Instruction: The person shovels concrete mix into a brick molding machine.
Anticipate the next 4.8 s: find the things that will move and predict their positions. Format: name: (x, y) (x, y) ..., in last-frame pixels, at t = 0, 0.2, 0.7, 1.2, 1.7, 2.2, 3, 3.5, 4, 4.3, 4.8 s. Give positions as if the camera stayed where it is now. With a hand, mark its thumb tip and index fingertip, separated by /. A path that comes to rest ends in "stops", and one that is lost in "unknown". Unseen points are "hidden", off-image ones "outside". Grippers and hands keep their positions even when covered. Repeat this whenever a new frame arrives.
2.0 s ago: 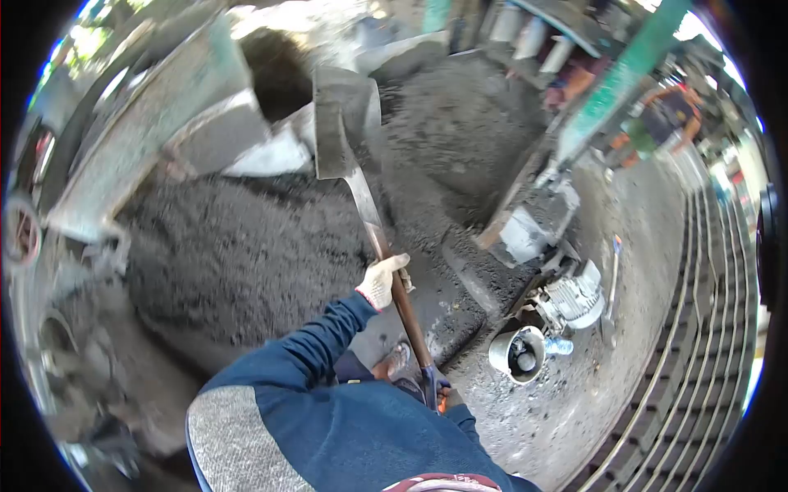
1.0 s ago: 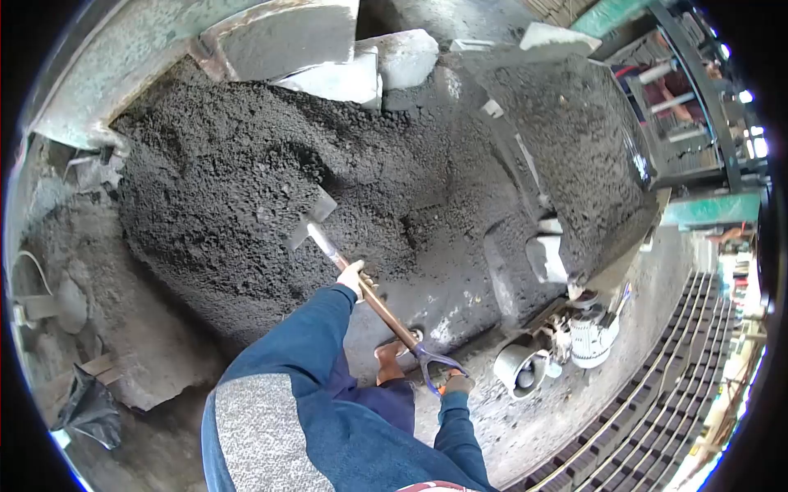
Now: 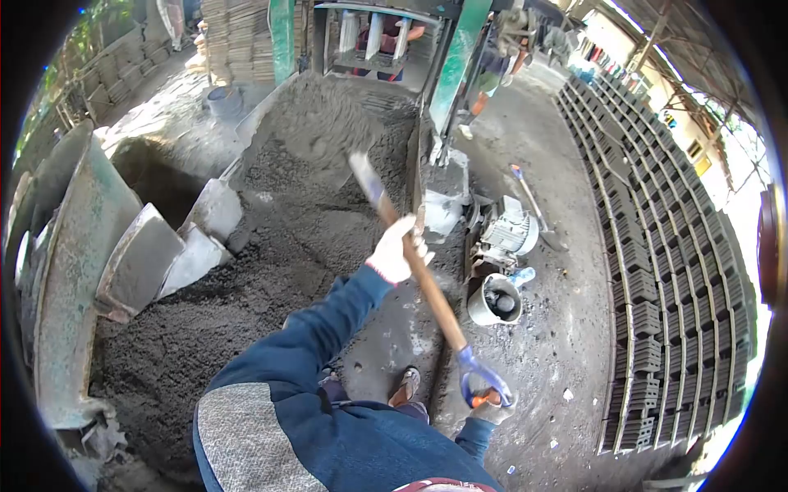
shovel with wooden shaft and blue-orange grip: (406, 246) (414, 216) (332, 287) (321, 404) (394, 394) (341, 431) (407, 273) (393, 247) (336, 354) (351, 338) (309, 252)
left hand: (412, 219)/(410, 230) (418, 192)/(420, 205) (333, 264)/(341, 277) (293, 395)/(306, 396) (377, 385)/(384, 385) (327, 422)/(335, 423) (414, 249)/(413, 265) (403, 233)/(405, 246) (357, 348)/(358, 356) (321, 354)/(325, 358) (297, 455)/(301, 461)
right hand: (501, 387)/(497, 389) (462, 385)/(482, 382) (472, 367)/(472, 364) (439, 367)/(438, 362) (508, 351)/(501, 351) (449, 389)/(450, 388) (513, 378)/(508, 378) (440, 385)/(441, 376) (435, 414)/(434, 399) (432, 400)/(436, 394) (330, 284)/(336, 285)

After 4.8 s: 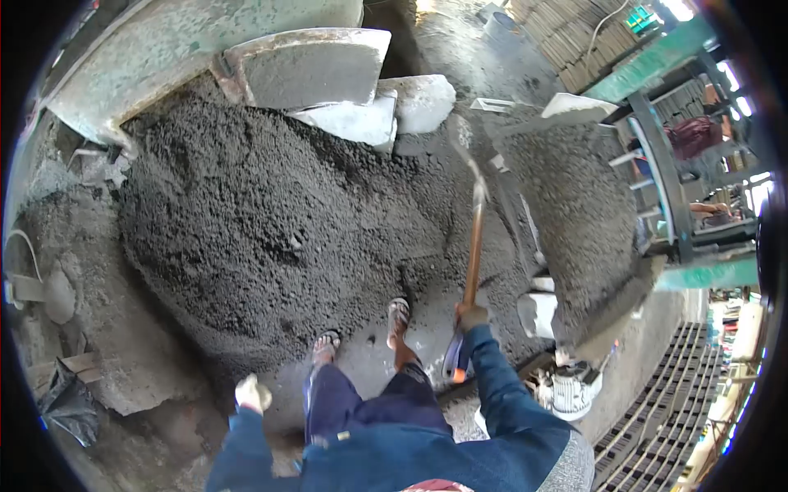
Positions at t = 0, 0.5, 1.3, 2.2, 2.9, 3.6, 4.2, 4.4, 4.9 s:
shovel with wooden shaft and blue-orange grip: (474, 258) (483, 264) (498, 274) (486, 339) (386, 451) (396, 475) (441, 406) (499, 414) (532, 347)

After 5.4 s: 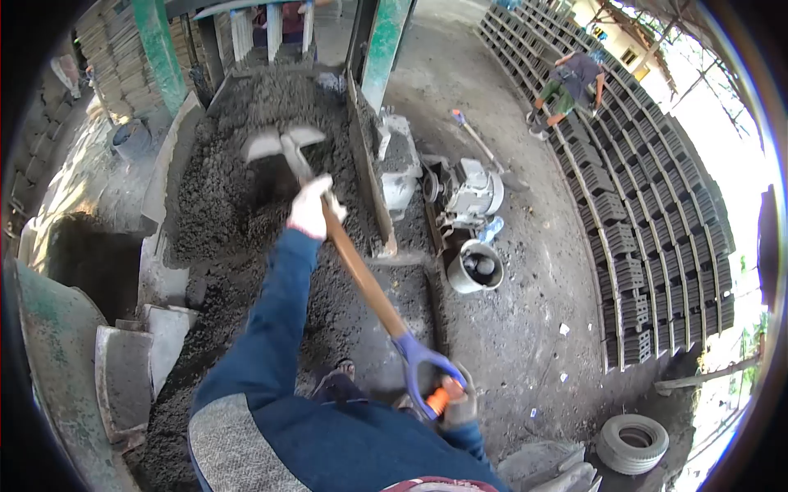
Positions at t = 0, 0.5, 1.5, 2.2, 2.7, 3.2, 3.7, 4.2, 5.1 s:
shovel with wooden shaft and blue-orange grip: (345, 246) (405, 381) (346, 283) (475, 429) (314, 219) (350, 317) (369, 433) (392, 384) (337, 416)
left hand: (327, 183)/(326, 192) (430, 386)/(429, 391) (338, 198)/(336, 202) (379, 344)/(458, 350) (264, 163)/(281, 174) (351, 313)/(367, 323) (335, 420)/(343, 425) (393, 374)/(397, 375) (331, 401)/(338, 402)
right hand: (446, 384)/(455, 368) (468, 468)/(468, 466) (403, 402)/(404, 401) unknown

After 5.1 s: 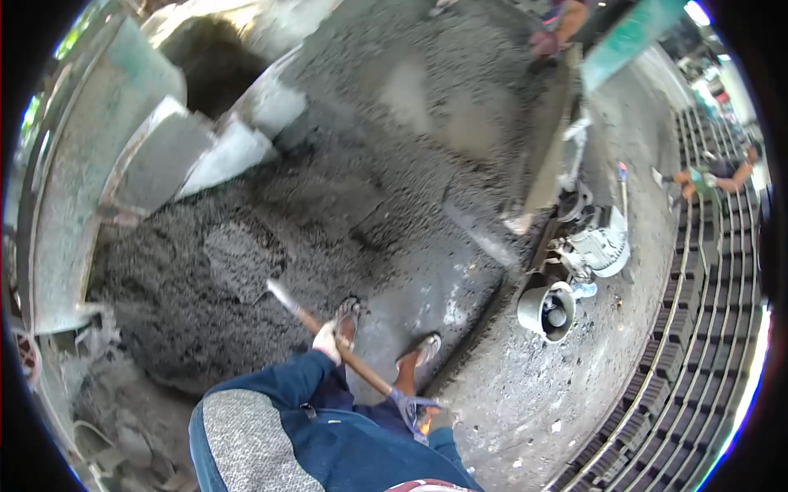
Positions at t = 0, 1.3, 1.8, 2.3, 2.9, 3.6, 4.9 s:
shovel with wooden shaft and blue-orange grip: (326, 338) (351, 313) (338, 345) (368, 272) (420, 318) (327, 348) (412, 357)
left hand: (334, 321)/(339, 328) (348, 295)/(353, 300) (344, 328)/(349, 336) (400, 276)/(402, 286) (424, 304)/(424, 312) (326, 324)/(329, 335) (392, 310)/(409, 328)
right hand: (430, 407)/(432, 406) (471, 360)/(460, 363) (449, 414)/(445, 413) (459, 376)/(457, 376) (480, 375)/(481, 374) (425, 418)/(424, 422) (492, 416)/(496, 413)

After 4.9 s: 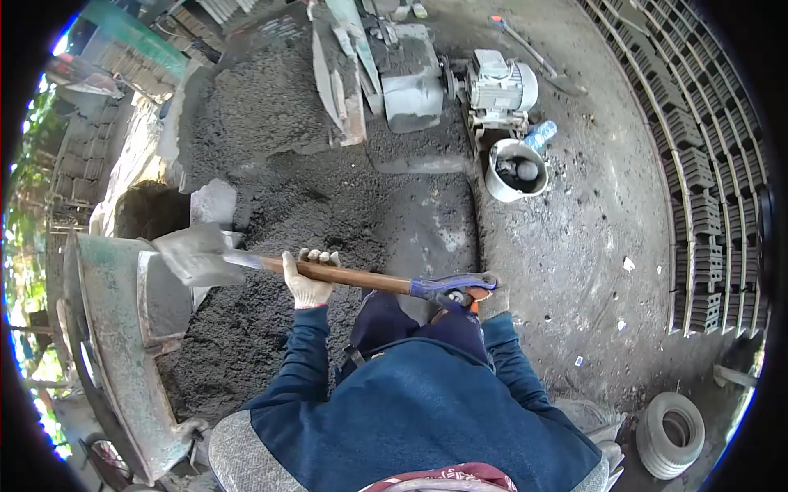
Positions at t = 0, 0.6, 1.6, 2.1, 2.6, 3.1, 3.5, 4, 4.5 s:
shovel with wooden shaft and blue-orange grip: (326, 273) (467, 224) (399, 292) (391, 329) (299, 169) (295, 261) (339, 309) (448, 234) (479, 209)
left hand: (287, 251)/(306, 255) (472, 220)/(471, 223) (386, 270)/(394, 276) (383, 306)/(385, 316) (273, 89)/(281, 103) (256, 234)/(269, 247) (330, 275)/(329, 286) (459, 235)/(458, 240) (485, 221)/(483, 224)
right hand: (468, 285)/(474, 280) (531, 253)/(533, 253) (524, 339)/(525, 341) (522, 395)/(524, 395) (431, 363)/(452, 357) (490, 322)/(494, 318) (438, 348)/(449, 345) (501, 308)/(495, 317) (509, 270)/(507, 272)

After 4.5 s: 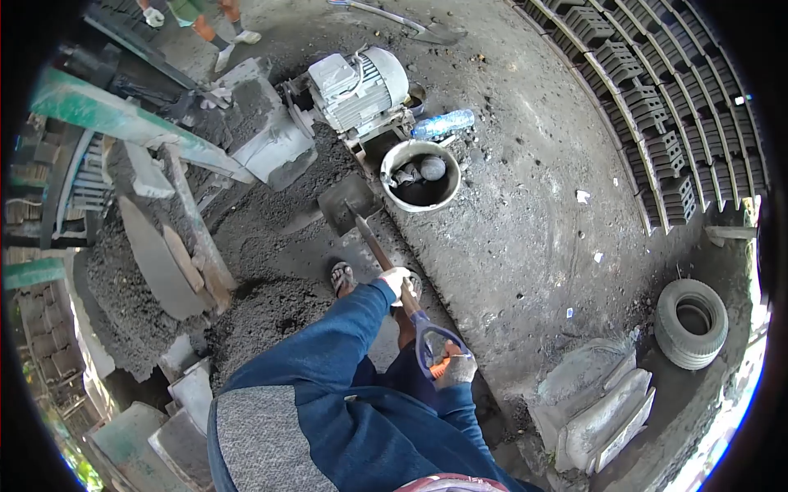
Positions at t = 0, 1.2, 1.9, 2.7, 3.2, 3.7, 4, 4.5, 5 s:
shovel with wooden shaft and blue-orange grip: (392, 273) (346, 265) (329, 261) (341, 316) (368, 364) (279, 396) (299, 413) (327, 429) (344, 436)
left hand: (407, 268)/(406, 273) (359, 256)/(358, 260) (328, 248)/(331, 254) (355, 301)/(354, 307) (365, 352)/(380, 350) (247, 411)/(257, 410) (267, 410)/(272, 411) (322, 449)/(324, 446) (355, 458)/(358, 453)
right hand: (449, 342)/(447, 345) (413, 300)/(416, 295) (393, 285)/(399, 279) (398, 321)/(402, 314) (504, 349)/(505, 343) (447, 365)/(448, 363) (421, 348)/(426, 349) (168, 366)/(154, 346) (163, 354)/(162, 338)

